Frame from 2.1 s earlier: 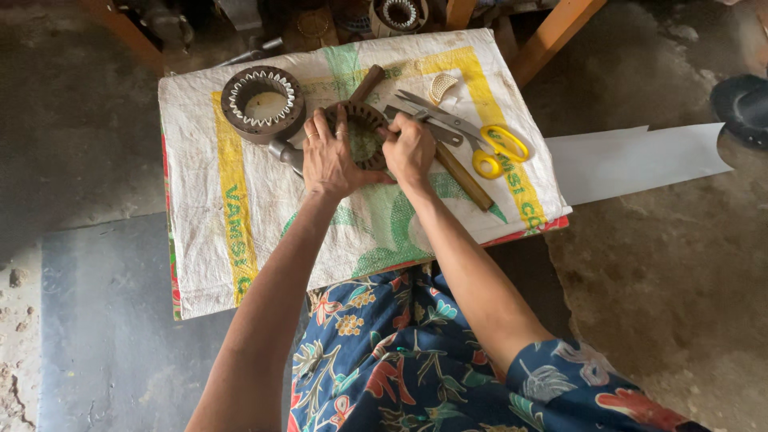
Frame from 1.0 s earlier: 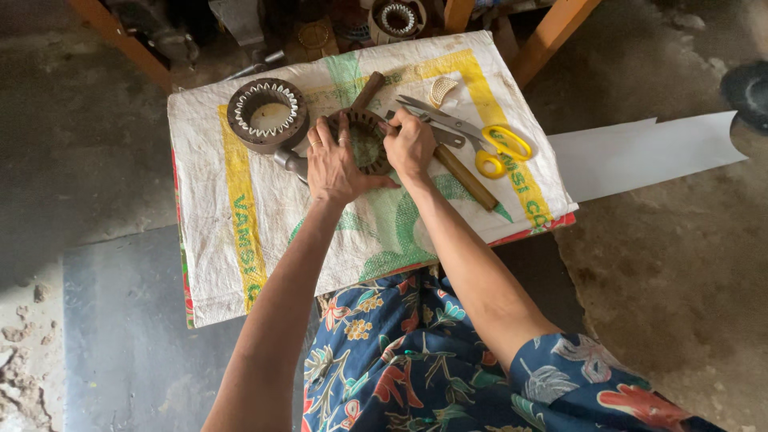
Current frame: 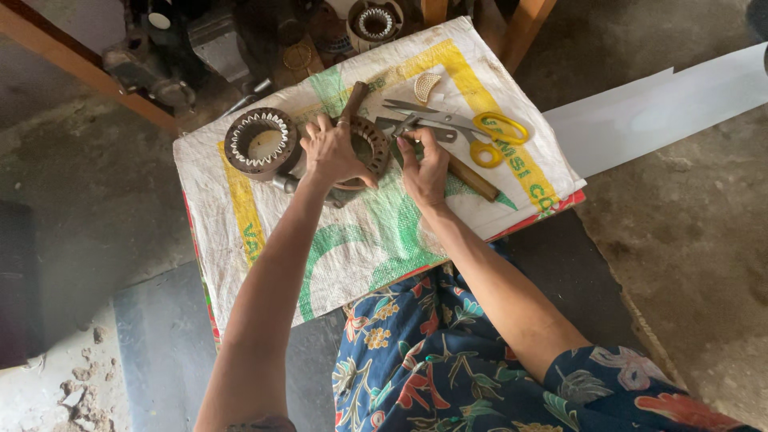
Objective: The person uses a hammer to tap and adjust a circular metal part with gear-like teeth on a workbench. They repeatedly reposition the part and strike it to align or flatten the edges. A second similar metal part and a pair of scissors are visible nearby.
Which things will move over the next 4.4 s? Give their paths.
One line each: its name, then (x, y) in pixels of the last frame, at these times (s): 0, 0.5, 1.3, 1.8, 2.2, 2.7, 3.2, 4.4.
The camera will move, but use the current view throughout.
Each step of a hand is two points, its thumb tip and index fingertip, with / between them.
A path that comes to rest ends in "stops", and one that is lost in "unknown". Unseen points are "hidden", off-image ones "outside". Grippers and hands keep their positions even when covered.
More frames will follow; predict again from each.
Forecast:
brown slotted metal stator ring: (356, 154) (353, 154) (348, 159) stops
small green abrasive pad: (413, 150) (410, 152) (368, 164) (365, 165) (359, 157) (359, 160) (365, 167) (366, 163)
left hand: (371, 188)/(343, 114) (385, 193)/(323, 140) (383, 196)/(318, 130) (380, 201)/(314, 132) stops
right hand: (400, 139)/(404, 139) (392, 144)/(403, 139) (386, 156)/(382, 149) (384, 155)/(380, 153) (370, 134)/(364, 132) (371, 135)/(367, 134) (379, 145)/(373, 144) (379, 148)/(373, 147)

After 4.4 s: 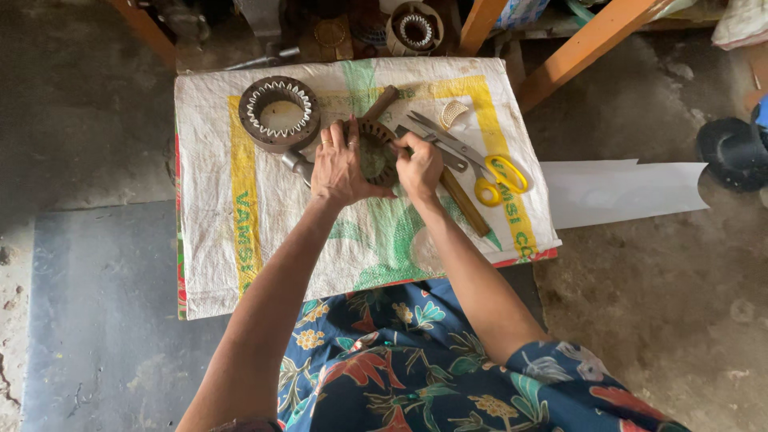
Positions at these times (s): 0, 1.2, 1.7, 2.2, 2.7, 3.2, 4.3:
small green abrasive pad: (384, 157) (376, 150) (377, 148) (384, 155) (411, 174) (433, 167) (380, 158)
left hand: (393, 202)/(347, 116) (392, 202)/(349, 117) (394, 202)/(349, 118) (395, 202)/(351, 118) (397, 196)/(346, 118) (391, 211)/(374, 108) (392, 192)/(356, 115)
right hand: (401, 148)/(397, 145) (393, 131)/(389, 128) (398, 137)/(393, 132) (409, 155)/(405, 150) (406, 168)/(408, 166) (419, 158)/(433, 147) (394, 158)/(399, 143)

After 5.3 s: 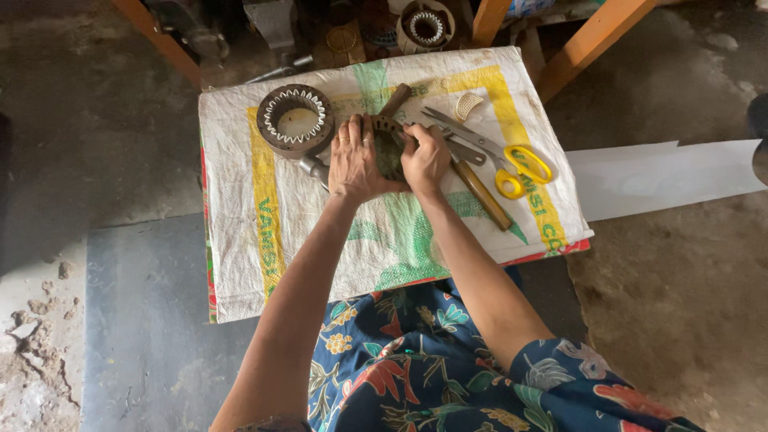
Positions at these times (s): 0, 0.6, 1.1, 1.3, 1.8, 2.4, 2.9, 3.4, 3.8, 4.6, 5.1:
small green abrasive pad: (391, 148) (387, 144) (388, 147) (389, 146) (388, 143) (392, 150) (393, 148) (390, 145) (394, 156) (398, 155) (441, 153)
left hand: (408, 191)/(362, 113) (405, 192)/(360, 113) (406, 192)/(359, 113) (410, 192)/(361, 113) (407, 192)/(360, 112) (405, 189)/(358, 110) (406, 189)/(358, 110) (409, 190)/(361, 111) (405, 188)/(361, 113) (405, 189)/(362, 109) (375, 209)/(407, 120)
right hand: (410, 134)/(408, 129) (404, 133)/(402, 126) (410, 137)/(406, 131) (410, 131)/(408, 130) (410, 132)/(406, 128) (412, 141)/(410, 135) (409, 133)/(410, 130) (408, 129)/(406, 128) (414, 146)/(407, 144) (412, 151)/(410, 151) (431, 148)/(440, 139)

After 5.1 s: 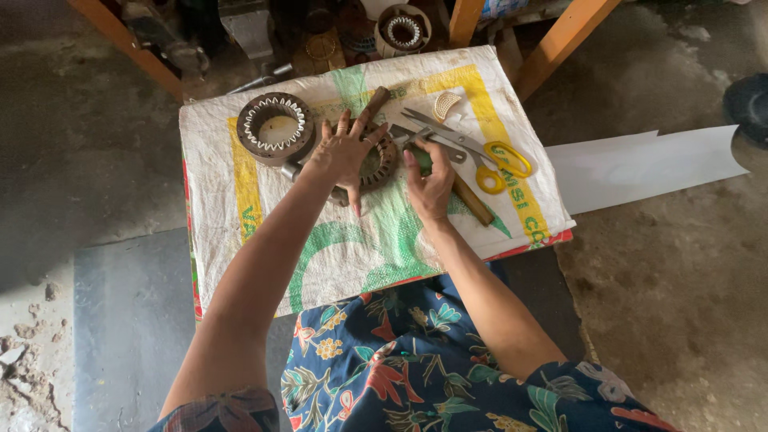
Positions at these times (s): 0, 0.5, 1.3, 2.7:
small green abrasive pad: (419, 156) (419, 150) (385, 162) (376, 158)
left hand: (358, 214)/(385, 126) (365, 202)/(364, 112) (384, 203)/(346, 122) (386, 198)/(343, 124)
right hand: (408, 151)/(417, 142) (403, 150)/(424, 129) (382, 165)/(393, 146) (381, 158)/(383, 141)

